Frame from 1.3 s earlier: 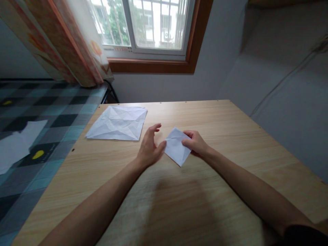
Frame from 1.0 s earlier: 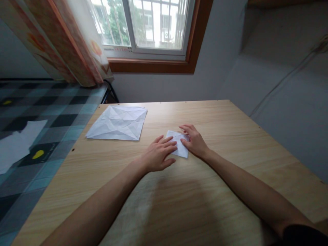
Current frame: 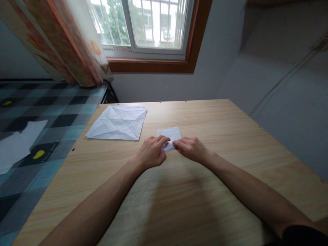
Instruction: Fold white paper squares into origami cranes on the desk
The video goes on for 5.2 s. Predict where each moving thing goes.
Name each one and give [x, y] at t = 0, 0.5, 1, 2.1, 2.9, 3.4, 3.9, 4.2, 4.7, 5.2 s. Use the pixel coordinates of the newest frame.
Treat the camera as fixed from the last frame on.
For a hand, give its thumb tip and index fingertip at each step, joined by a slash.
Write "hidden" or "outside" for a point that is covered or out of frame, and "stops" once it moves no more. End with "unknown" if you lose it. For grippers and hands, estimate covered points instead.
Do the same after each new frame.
small folded white origami paper: [169, 138] [170, 137] [170, 136] [172, 139] [172, 143] [172, 142] [172, 141] [172, 141] [172, 143] [172, 144]
left hand: [162, 152]/[170, 143] [160, 144]/[168, 140] [166, 142]/[163, 145] [166, 147]/[167, 142] [168, 147]/[171, 143] [169, 153]/[170, 143] [170, 153]/[170, 142] [170, 154]/[170, 142] [171, 153]/[169, 139] [161, 147]/[169, 140]
right hand: [177, 146]/[174, 147] [182, 141]/[176, 140] [177, 142]/[180, 146] [175, 156]/[166, 158] [177, 140]/[177, 142] [177, 147]/[179, 146] [176, 141]/[175, 140] [177, 147]/[175, 151] [178, 144]/[179, 149] [176, 157]/[179, 150]

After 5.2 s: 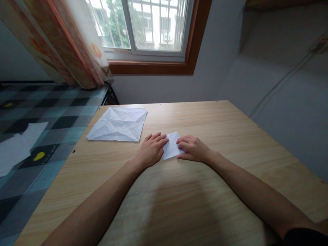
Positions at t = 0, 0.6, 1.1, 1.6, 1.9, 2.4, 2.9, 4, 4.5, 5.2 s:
small folded white origami paper: [172, 146] [173, 143] [171, 146] [173, 145] [172, 144] [170, 139] [174, 137] [171, 134] [166, 142] [172, 140]
left hand: [161, 148]/[169, 142] [170, 152]/[169, 142] [157, 145]/[160, 145] [164, 146]/[164, 147] [166, 147]/[167, 144] [164, 143]/[172, 142] [165, 147]/[170, 142] [163, 142]/[166, 128] [156, 137]/[160, 128] [166, 147]/[169, 147]
right hand: [176, 158]/[180, 152] [181, 143]/[182, 147] [178, 161]/[180, 155] [166, 160]/[165, 150] [165, 163]/[162, 152] [174, 150]/[171, 149] [178, 150]/[176, 148] [174, 154]/[170, 155] [172, 167]/[164, 164] [176, 156]/[172, 155]

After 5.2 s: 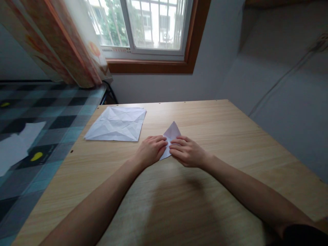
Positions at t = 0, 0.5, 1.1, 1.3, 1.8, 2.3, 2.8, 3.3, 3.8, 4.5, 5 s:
small folded white origami paper: [171, 140] [173, 139] [173, 142] [173, 142] [173, 141] [172, 142] [171, 146] [172, 145] [172, 145] [170, 148] [173, 145]
left hand: [165, 147]/[168, 147] [164, 150]/[169, 149] [167, 152]/[170, 149] [167, 152]/[169, 149] [167, 152]/[171, 149] [168, 153]/[167, 132] [170, 155]/[166, 149] [171, 165]/[168, 148] [172, 164]/[171, 146] [163, 144]/[160, 147] [165, 140]/[167, 136]
right hand: [175, 156]/[171, 155] [175, 150]/[169, 147] [174, 147]/[172, 133] [177, 142]/[178, 128] [179, 140]/[180, 136] [179, 141]/[177, 141] [174, 150]/[170, 143] [178, 142]/[176, 132] [181, 147]/[172, 137] [177, 142]/[177, 142] [177, 140]/[175, 135]

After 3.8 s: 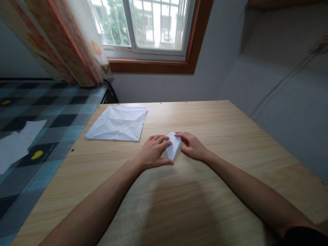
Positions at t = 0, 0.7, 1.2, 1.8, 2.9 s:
left hand: [173, 164]/[172, 146] [164, 144]/[161, 147] [166, 139]/[168, 136] [167, 147]/[166, 148] [162, 149]/[166, 149]
right hand: [183, 147]/[173, 137] [178, 142]/[178, 142] [179, 139]/[177, 135] [180, 145]/[174, 148] [182, 145]/[179, 150]

